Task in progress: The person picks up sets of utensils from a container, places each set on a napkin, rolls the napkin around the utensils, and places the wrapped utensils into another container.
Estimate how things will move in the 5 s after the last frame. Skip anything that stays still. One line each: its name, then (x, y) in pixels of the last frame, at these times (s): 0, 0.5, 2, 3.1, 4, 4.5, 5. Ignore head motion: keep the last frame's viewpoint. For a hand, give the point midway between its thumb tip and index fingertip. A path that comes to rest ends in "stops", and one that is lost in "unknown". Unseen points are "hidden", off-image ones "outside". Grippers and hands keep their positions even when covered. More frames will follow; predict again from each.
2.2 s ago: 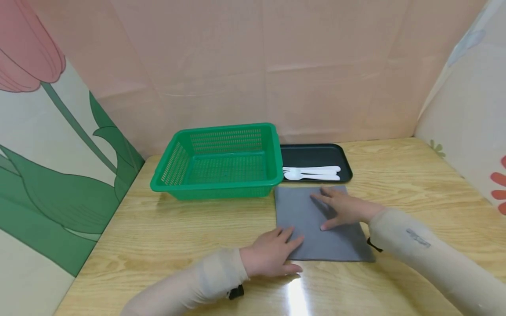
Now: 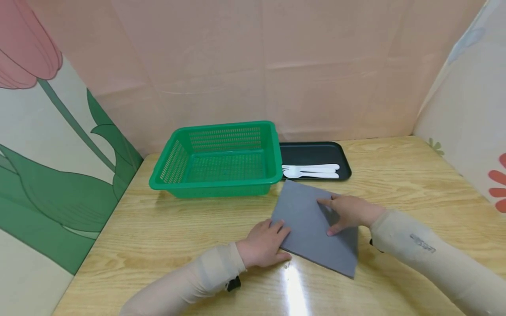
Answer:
left hand: (300, 243) (298, 240) (293, 235) (287, 237) stops
right hand: (332, 218) (333, 222) (340, 229) (342, 232) (342, 231) (340, 224) (336, 213)

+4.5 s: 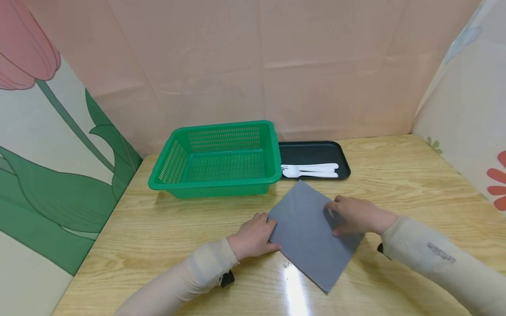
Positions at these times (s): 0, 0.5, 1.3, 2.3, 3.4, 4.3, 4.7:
right hand: (339, 224) (335, 212) (335, 198) (334, 188) (330, 179) (324, 175) (320, 175)

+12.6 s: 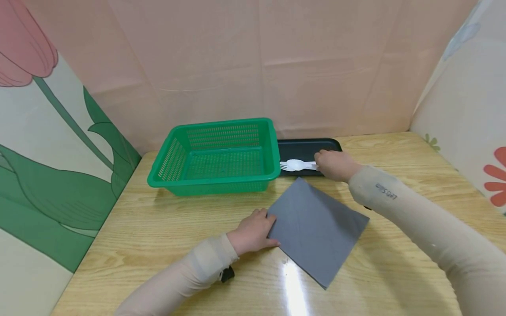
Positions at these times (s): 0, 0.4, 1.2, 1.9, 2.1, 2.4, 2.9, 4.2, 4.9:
white plastic spoon: (313, 165) (313, 167) (313, 171) (313, 175) (313, 175) (313, 177) (313, 180) (313, 185) (314, 189)
right hand: (329, 169) (329, 171) (328, 174) (328, 176) (328, 177) (328, 179) (327, 182) (326, 186) (326, 190)

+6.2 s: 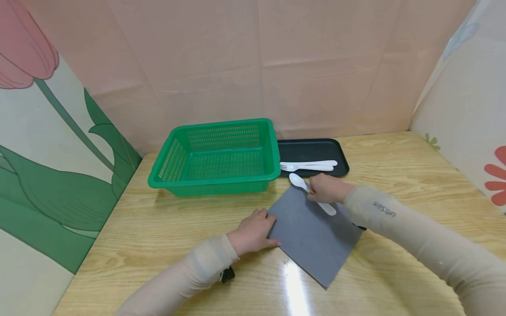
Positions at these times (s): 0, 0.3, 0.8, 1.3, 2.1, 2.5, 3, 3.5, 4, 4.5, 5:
white plastic spoon: (312, 193) (312, 195) (310, 197) (309, 199) (305, 202) (303, 203) (302, 204) stops
right hand: (321, 196) (321, 198) (320, 200) (318, 201) (314, 207) (313, 207) (312, 208) stops

